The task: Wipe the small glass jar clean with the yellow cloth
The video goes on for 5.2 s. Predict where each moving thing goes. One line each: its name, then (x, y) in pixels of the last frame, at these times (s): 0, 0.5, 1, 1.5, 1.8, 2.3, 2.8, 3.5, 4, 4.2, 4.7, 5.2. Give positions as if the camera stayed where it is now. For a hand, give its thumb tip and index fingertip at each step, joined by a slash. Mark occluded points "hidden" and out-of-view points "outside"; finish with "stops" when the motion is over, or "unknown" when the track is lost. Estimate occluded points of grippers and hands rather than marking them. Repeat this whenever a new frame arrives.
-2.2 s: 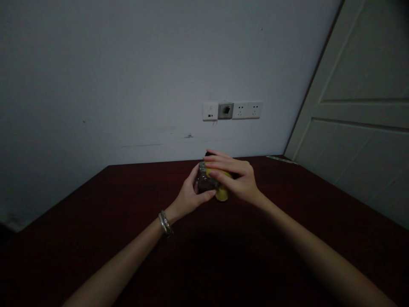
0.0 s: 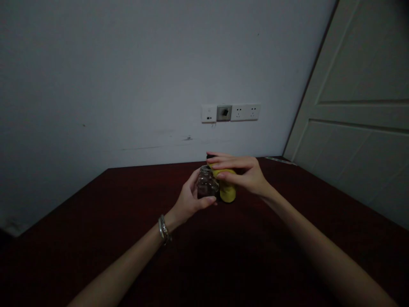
small glass jar: (207, 183) (208, 184) (210, 184) (205, 179) (204, 178) (205, 178) (205, 184) (212, 189) (214, 188) (210, 190) (213, 191) (203, 192)
yellow cloth: (226, 185) (229, 188) (229, 187) (218, 179) (216, 176) (219, 175) (218, 180) (222, 192) (226, 189) (212, 172) (223, 184) (210, 177)
left hand: (217, 199)/(210, 169) (218, 199)/(211, 168) (218, 196)/(214, 173) (211, 180)/(210, 180) (211, 178)/(210, 182) (218, 197)/(210, 176) (220, 197)/(210, 180) (224, 203)/(214, 184) (224, 208)/(213, 176) (222, 203)/(211, 180) (224, 207)/(212, 177) (221, 200)/(212, 185)
right hand: (216, 179)/(212, 169) (216, 178)/(210, 168) (217, 172)/(210, 163) (208, 198)/(199, 157) (205, 194)/(200, 158) (203, 187)/(203, 154) (206, 180)/(199, 162) (208, 176)/(196, 172) (213, 166)/(201, 166) (209, 177)/(196, 172) (209, 173)/(199, 175) (206, 188)/(196, 185)

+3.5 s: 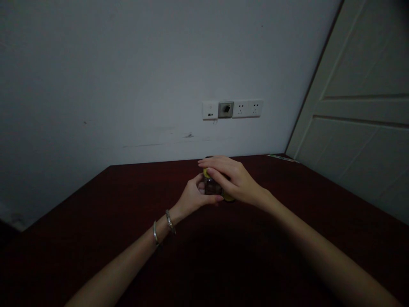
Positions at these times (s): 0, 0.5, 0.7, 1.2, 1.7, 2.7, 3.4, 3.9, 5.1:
small glass jar: (213, 186) (215, 185) (211, 186) (214, 187) (204, 189) (211, 188) (213, 186) (212, 187) (209, 181)
yellow cloth: (224, 188) (228, 185) (213, 168) (224, 180) (211, 173) (219, 176) (223, 179) (220, 174) (225, 185)
left hand: (225, 200)/(216, 181) (225, 204)/(214, 173) (223, 200)/(212, 176) (225, 204)/(214, 174) (222, 196)/(213, 182) (226, 200)/(214, 176) (225, 200)/(214, 172) (224, 201)/(213, 172) (220, 197)/(210, 167)
right hand: (210, 172)/(196, 168) (214, 162)/(202, 162) (210, 173)/(197, 169) (210, 169)/(200, 172) (207, 185)/(197, 181) (211, 178)/(201, 178) (212, 172)/(201, 171) (212, 173)/(200, 171) (215, 162)/(205, 159)

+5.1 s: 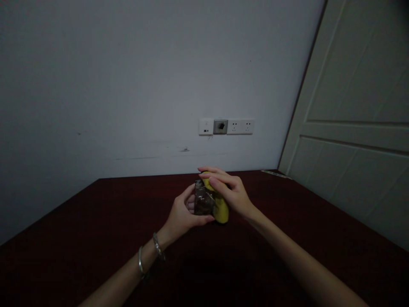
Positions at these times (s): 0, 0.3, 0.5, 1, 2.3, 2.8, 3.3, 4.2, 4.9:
small glass jar: (204, 200) (199, 197) (203, 197) (200, 195) (202, 195) (200, 195) (202, 196) (200, 192) (208, 184)
yellow cloth: (220, 206) (217, 195) (218, 203) (218, 199) (217, 199) (215, 198) (217, 202) (215, 195) (220, 182)
left hand: (215, 219)/(205, 185) (213, 213)/(205, 186) (214, 216)/(205, 186) (214, 210)/(207, 192) (215, 207)/(206, 191) (214, 207)/(205, 191) (215, 209)/(206, 192) (211, 201)/(208, 198) (208, 216)/(198, 178)
right hand: (210, 181)/(200, 178) (207, 194)/(197, 187) (209, 185)/(199, 180) (209, 190)/(200, 184) (208, 187)/(197, 181) (204, 187)/(194, 181) (206, 184)/(196, 179) (202, 216)/(199, 174) (203, 194)/(209, 162)

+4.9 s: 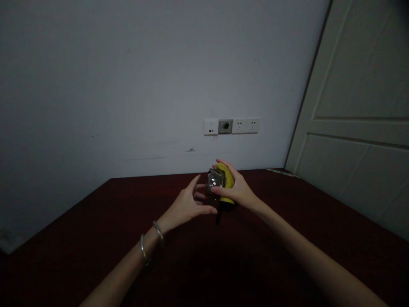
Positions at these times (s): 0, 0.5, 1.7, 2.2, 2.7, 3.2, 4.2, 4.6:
small glass jar: (215, 182) (209, 190) (210, 193) (212, 192) (211, 191) (207, 193) stops
yellow cloth: (227, 180) (221, 187) (223, 201) (226, 200) (225, 201) (217, 182) (226, 196) (224, 193)
right hand: (211, 191)/(216, 161) (205, 199)/(208, 168) (216, 182)/(207, 173) (218, 176)/(210, 168) (218, 180)/(210, 169) (215, 192)/(203, 178) (211, 186)/(204, 175) (213, 189)/(212, 185)

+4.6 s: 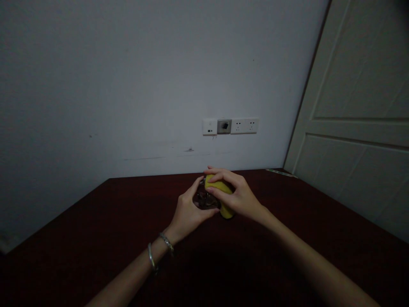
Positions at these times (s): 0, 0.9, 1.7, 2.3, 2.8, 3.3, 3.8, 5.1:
right hand: (210, 190)/(210, 186) (210, 190)/(209, 187) (209, 184)/(209, 181) (208, 186)/(208, 183) (208, 190)/(208, 187) (209, 192)/(208, 189) (207, 200)/(204, 198) (215, 187)/(216, 183)

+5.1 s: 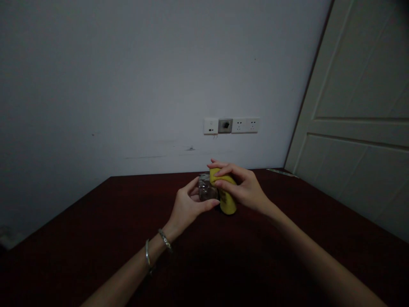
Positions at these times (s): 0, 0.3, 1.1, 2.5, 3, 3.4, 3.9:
yellow cloth: (224, 190) (222, 192) (209, 187) (223, 186) (218, 188) (220, 183) (219, 184)
left hand: (218, 201)/(212, 179) (219, 202)/(210, 180) (213, 204)/(204, 178) (218, 198)/(212, 182) (212, 192)/(211, 189) (211, 206)/(206, 180) (211, 206)/(206, 180)
right hand: (216, 185)/(217, 181) (215, 198)/(215, 196) (211, 197)/(204, 200) (212, 217)/(209, 168) (205, 205)/(205, 170) (205, 193)/(209, 167) (205, 189)/(207, 169)

